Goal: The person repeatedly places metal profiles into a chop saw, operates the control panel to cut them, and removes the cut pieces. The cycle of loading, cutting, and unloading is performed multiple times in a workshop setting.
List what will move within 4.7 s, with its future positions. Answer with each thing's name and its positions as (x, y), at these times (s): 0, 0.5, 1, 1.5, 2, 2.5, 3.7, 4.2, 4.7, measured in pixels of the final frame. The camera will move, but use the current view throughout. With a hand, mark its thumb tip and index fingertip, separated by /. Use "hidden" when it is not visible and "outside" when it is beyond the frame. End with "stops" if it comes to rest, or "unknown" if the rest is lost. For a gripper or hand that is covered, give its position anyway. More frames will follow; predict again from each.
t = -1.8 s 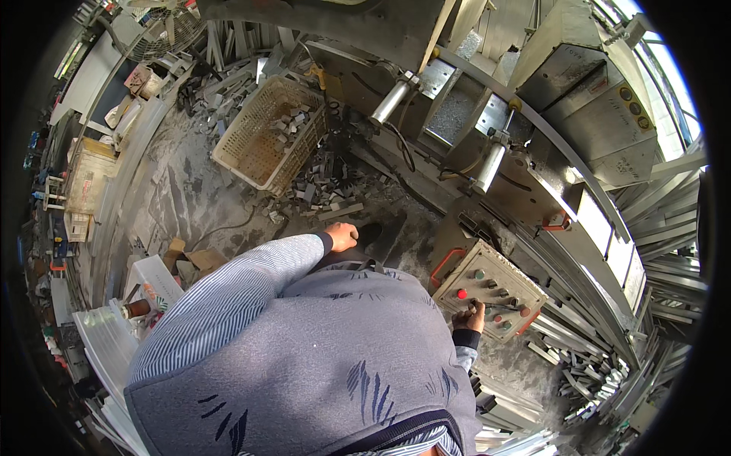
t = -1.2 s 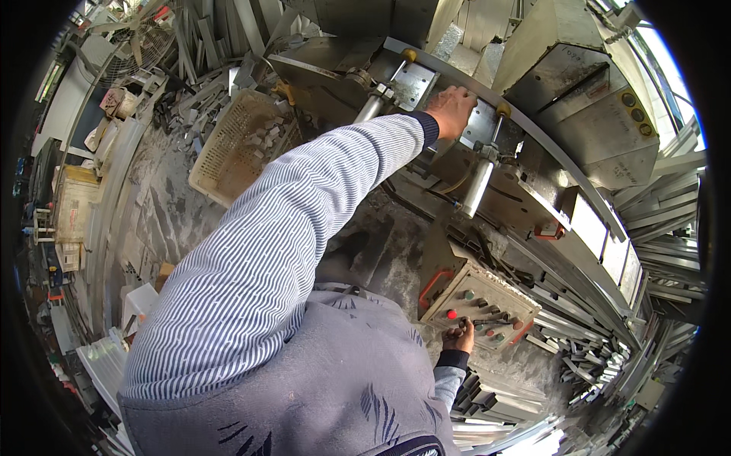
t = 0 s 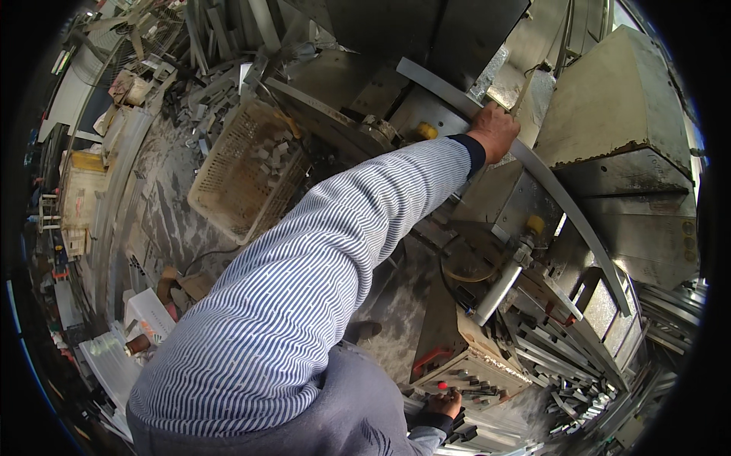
long silver metal profile: (541, 172) (536, 168) (534, 166) (532, 164) (531, 163) (536, 167) (587, 275) stops
left hand: (502, 137)/(507, 133) (497, 137)/(504, 132) (498, 133)/(502, 130) (502, 132)/(503, 132) (503, 131)/(503, 132) (500, 133)/(502, 131) (294, 309)/(292, 301) (332, 313)/(332, 302) (312, 306)/(312, 296)
right hand: (456, 391)/(454, 392) (456, 391)/(454, 391) (457, 391)/(454, 392) (457, 392)/(455, 394) (460, 393)/(456, 392) (460, 392)/(456, 391) (469, 389)/(478, 389) (467, 391)/(485, 389) (467, 390)/(486, 388)

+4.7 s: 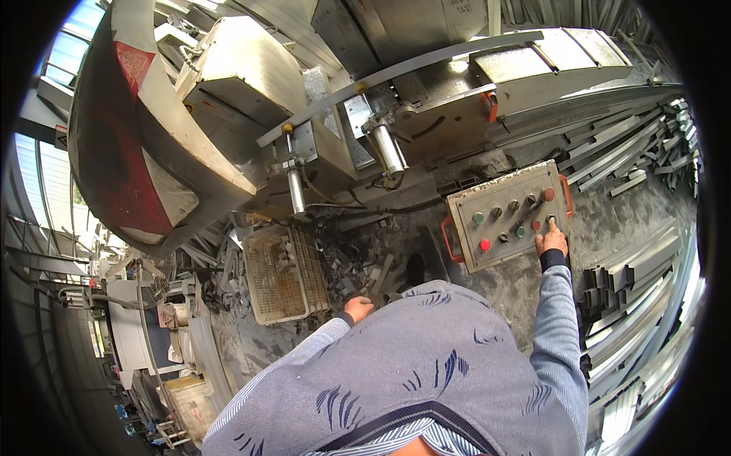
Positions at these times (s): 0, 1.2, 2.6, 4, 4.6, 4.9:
right hand: (541, 238)/(554, 218) (546, 239)/(555, 216) (545, 240)/(556, 216) (544, 240)/(557, 216) (511, 235)/(513, 243) (512, 232)/(514, 241)

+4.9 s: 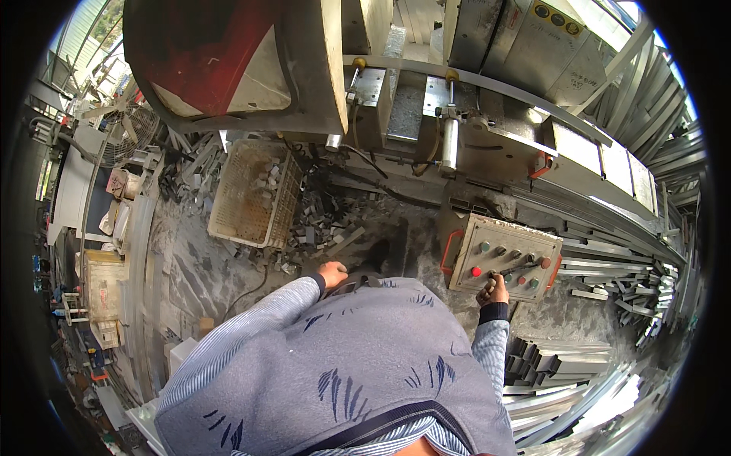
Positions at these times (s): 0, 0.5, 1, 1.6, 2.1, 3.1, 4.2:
long silver metal profile: (476, 80) (476, 80) (472, 78) (459, 80) (446, 78) (446, 78) (472, 79)
left hand: (347, 276)/(345, 271) (408, 191)/(408, 183) (420, 78)/(424, 65) (425, 77)/(426, 70) (408, 76)/(409, 68) (408, 77)/(410, 67) (408, 121)/(409, 101)
right hand: (496, 273)/(493, 282) (497, 274)/(493, 276) (500, 283)/(497, 285) (503, 289)/(500, 290) (503, 291)/(500, 292) (505, 293)/(500, 294) (516, 301)/(521, 299)

